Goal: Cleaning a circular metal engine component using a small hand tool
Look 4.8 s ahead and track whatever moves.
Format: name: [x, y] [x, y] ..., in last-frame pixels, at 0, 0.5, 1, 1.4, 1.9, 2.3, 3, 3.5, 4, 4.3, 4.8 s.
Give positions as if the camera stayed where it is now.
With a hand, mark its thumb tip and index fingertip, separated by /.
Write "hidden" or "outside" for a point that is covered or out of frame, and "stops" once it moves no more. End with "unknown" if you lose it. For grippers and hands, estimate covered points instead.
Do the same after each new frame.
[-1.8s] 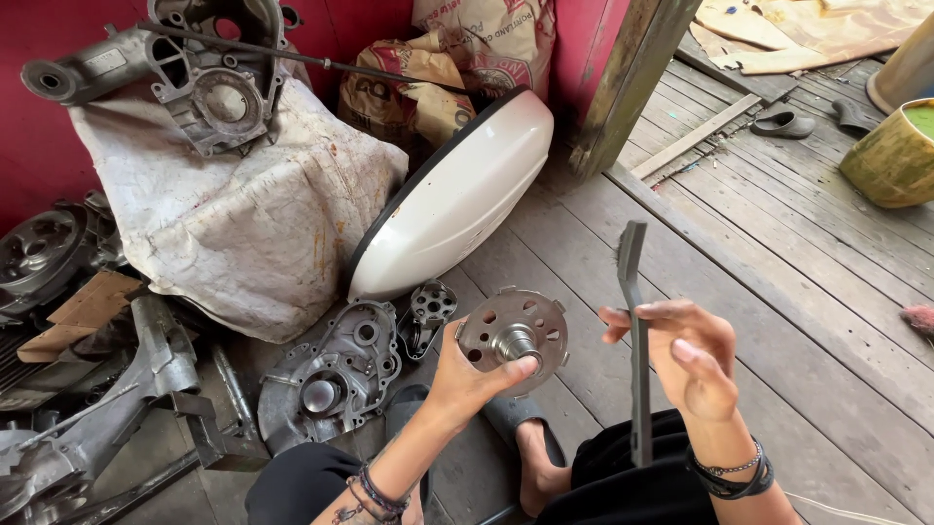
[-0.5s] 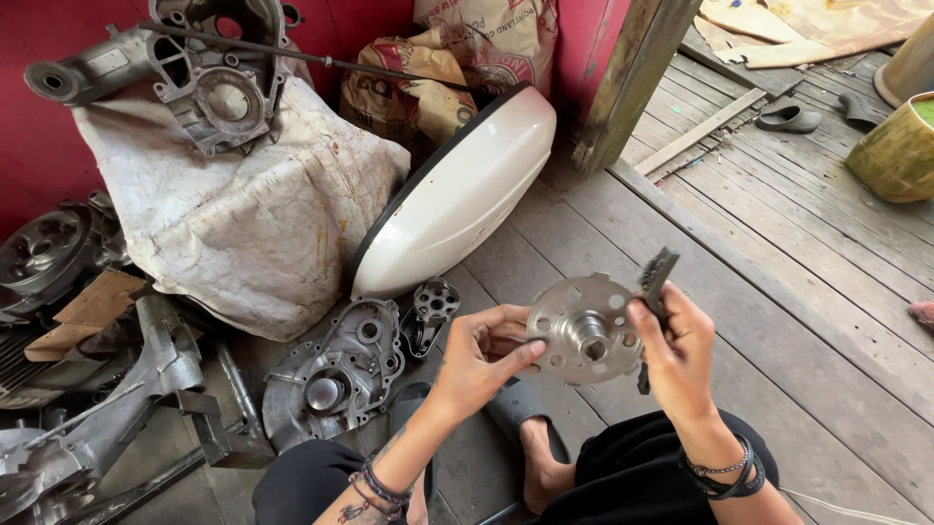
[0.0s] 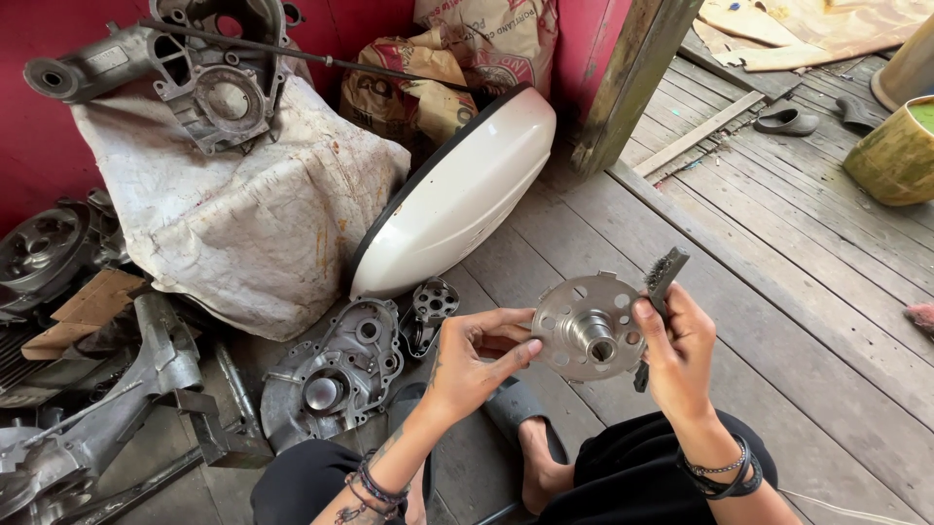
perforated metal disc with shaft: [591, 328] [566, 337] [575, 329] [578, 310] [493, 315] [482, 316] [478, 327] [478, 322] [484, 328] stops
dark gray wire brush: [657, 306] [634, 306] [639, 315] [646, 301] [561, 302] [567, 317] [553, 323] [561, 309] [563, 317] stops
left hand: [538, 348]/[537, 316] [521, 330]/[518, 324] [519, 318]/[523, 309] [438, 303]/[495, 319] [453, 306]/[470, 295] [454, 317]/[489, 330] [437, 343]/[445, 335] [457, 326]/[489, 324] [470, 331]/[500, 311] [477, 330]/[501, 322] [482, 333]/[502, 336]
right hand: [640, 297]/[634, 306] [613, 310]/[611, 331] [625, 308]/[617, 307] [630, 296]/[622, 290] [546, 301]/[575, 248] [558, 319]/[557, 300] [547, 326]/[550, 315] [546, 310]/[555, 298] [549, 329]/[555, 304] [543, 330]/[549, 322] [542, 333]/[548, 322]

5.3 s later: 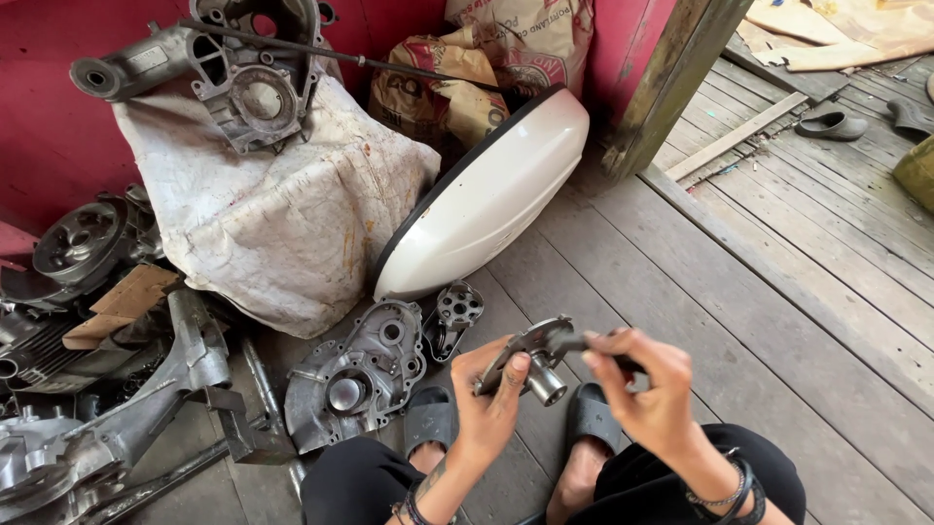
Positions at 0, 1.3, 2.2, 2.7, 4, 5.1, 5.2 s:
perforated metal disc with shaft: [528, 357] [526, 358] [526, 357] [530, 357] [535, 366] [539, 354] [549, 356]
dark gray wire brush: [606, 353] [593, 359] [587, 363] [609, 350] [654, 328] [603, 326] [607, 328]
left hand: [529, 356]/[528, 384] [528, 355]/[526, 384] [525, 352]/[517, 384] [526, 352]/[533, 379] [474, 341]/[499, 349] [534, 357]/[556, 320] [545, 363]/[564, 323]
right hand: [584, 358]/[589, 350] [578, 368]/[581, 358] [574, 369]/[574, 359] [596, 356]/[597, 343] [666, 328]/[652, 309] [591, 335]/[591, 325] [593, 340]/[595, 329]

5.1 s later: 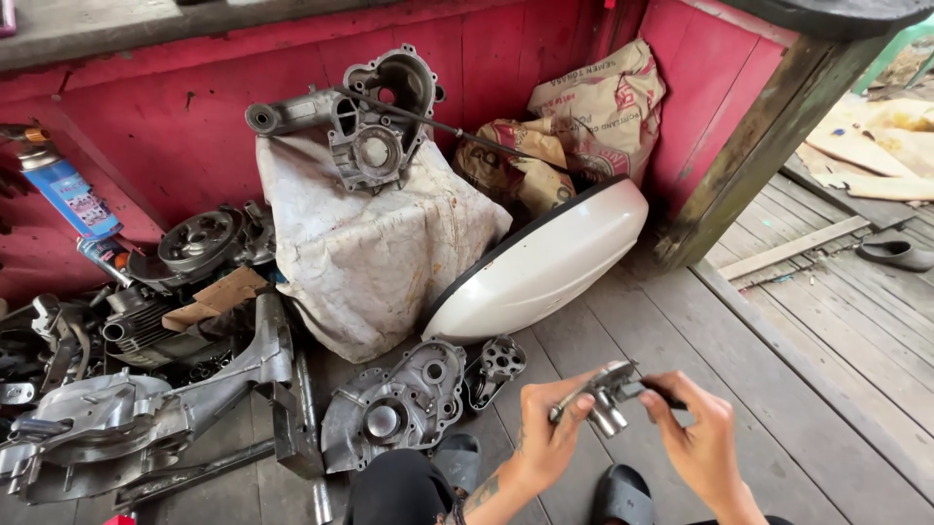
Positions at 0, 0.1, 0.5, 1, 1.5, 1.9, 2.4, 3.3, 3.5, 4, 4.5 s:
perforated metal disc with shaft: [597, 395] [606, 399] [597, 391] [599, 401] [600, 406] [598, 405] [598, 409] stops
dark gray wire brush: [654, 389] [658, 393] [658, 376] [654, 393] [654, 405] [677, 391] [672, 397] [654, 412] [651, 414] [660, 410] [664, 406]
left hand: [594, 394]/[614, 370] [603, 402]/[622, 373] [597, 394]/[611, 361] [595, 403]/[613, 372] [590, 402]/[615, 374] [585, 415]/[617, 380] [575, 418]/[616, 376] [573, 411]/[610, 390] [573, 410]/[611, 388] [585, 411]/[613, 384] [593, 410]/[615, 387]
right hand: [642, 396]/[643, 387] [643, 402]/[646, 391] [640, 386]/[642, 375] [625, 403]/[635, 395] [621, 410]/[633, 400] [640, 394]/[655, 389] [633, 400]/[644, 396] [617, 412]/[632, 409] [615, 417]/[631, 412] [617, 417]/[634, 414] [626, 411]/[644, 410]

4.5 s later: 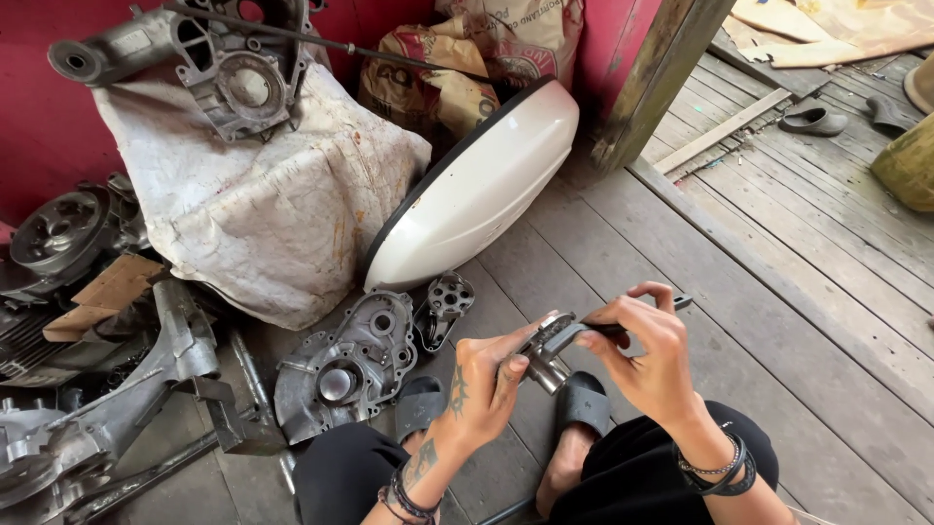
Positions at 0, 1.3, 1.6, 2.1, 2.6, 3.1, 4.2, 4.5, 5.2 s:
perforated metal disc with shaft: [540, 354] [537, 359] [540, 357] [541, 357] [540, 357] [530, 348] [522, 346] [528, 347] [519, 329]
dark gray wire brush: [607, 328] [609, 332] [619, 327] [612, 333] [617, 330] [607, 321] [598, 328] [602, 327] [641, 321]
left hand: [531, 355]/[555, 319] [528, 357]/[552, 321] [534, 361]/[558, 322] [505, 363]/[557, 324] [518, 371]/[557, 324] [532, 350]/[537, 315] [514, 337]/[526, 312] [514, 339]/[534, 313] [489, 295]/[506, 324]
right hand: [569, 340]/[588, 336] [562, 344]/[578, 339] [570, 340]/[582, 335] [569, 346]/[583, 336] [577, 335]/[589, 328] [585, 328]/[597, 323] [572, 323]/[586, 333] [582, 321]/[594, 332] [598, 337]/[615, 309]

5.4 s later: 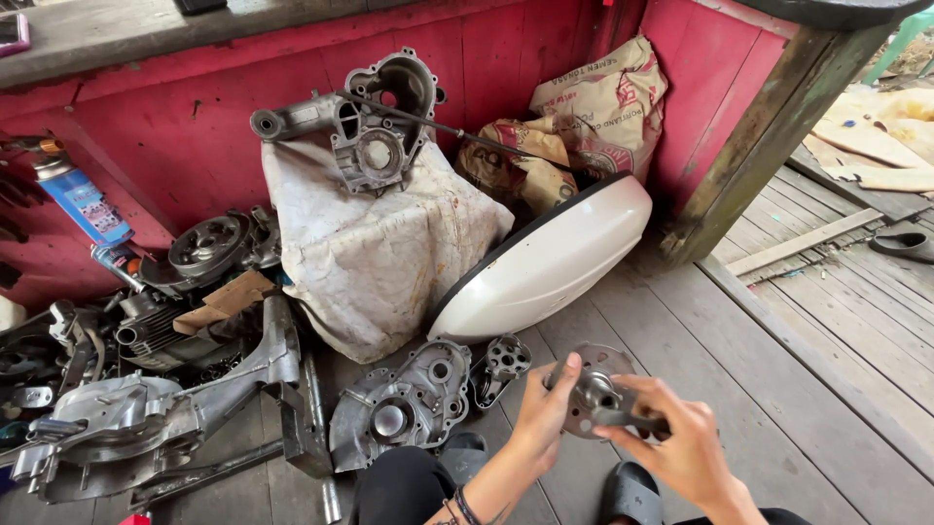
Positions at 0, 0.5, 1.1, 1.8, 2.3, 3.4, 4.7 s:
perforated metal disc with shaft: [594, 391] [603, 394] [556, 376] [571, 385] stops
dark gray wire brush: [633, 420] [638, 406] [645, 389] [630, 416] [631, 420] [634, 420] [634, 437]
left hand: [576, 357]/[583, 389] [569, 355]/[629, 355] [524, 344]/[571, 314] [563, 379]/[589, 322] [577, 390]/[590, 323] [566, 391]/[591, 323] [562, 393]/[588, 324]
right hand: [602, 432]/[616, 378] [613, 415]/[616, 385] [644, 402]/[639, 392] [621, 422]/[628, 413] [624, 421]/[630, 418] [627, 423]/[638, 422] [620, 438]/[635, 438]

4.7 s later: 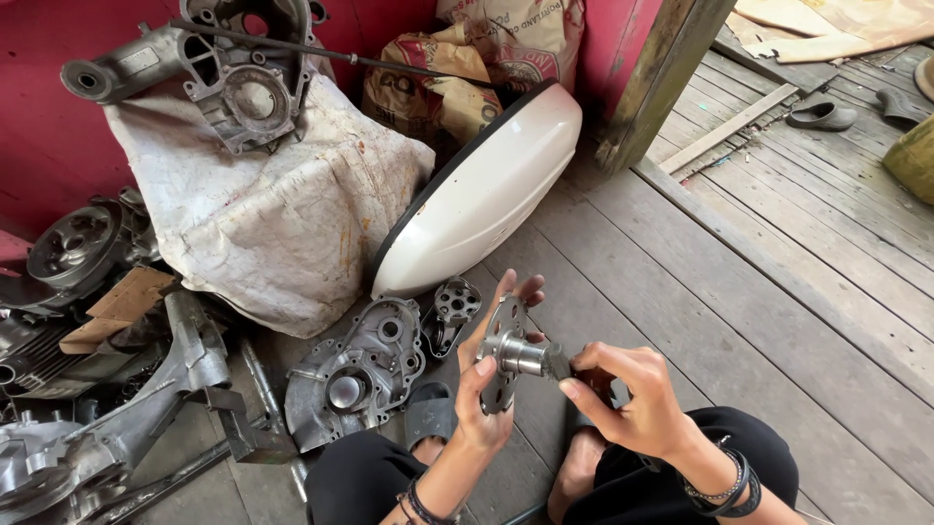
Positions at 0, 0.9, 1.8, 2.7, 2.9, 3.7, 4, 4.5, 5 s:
perforated metal disc with shaft: [506, 353] [503, 351] [501, 353] [484, 347] [482, 348] [507, 354] [529, 379] [525, 376] [521, 374]
left hand: [494, 364]/[518, 272] [482, 350]/[514, 271] [479, 362]/[510, 272] [453, 357]/[488, 264] [441, 355]/[482, 260] [535, 379]/[496, 282] [575, 413]/[531, 315] [571, 401]/[520, 318] [568, 399]/[517, 311]
right hand: [567, 386]/[581, 384] [560, 387]/[575, 384] [560, 378]/[573, 377] [546, 397]/[561, 397] [544, 394]/[557, 397] [558, 377]/[573, 375] [567, 370]/[580, 369] [560, 387]/[571, 378] [555, 380]/[569, 379]

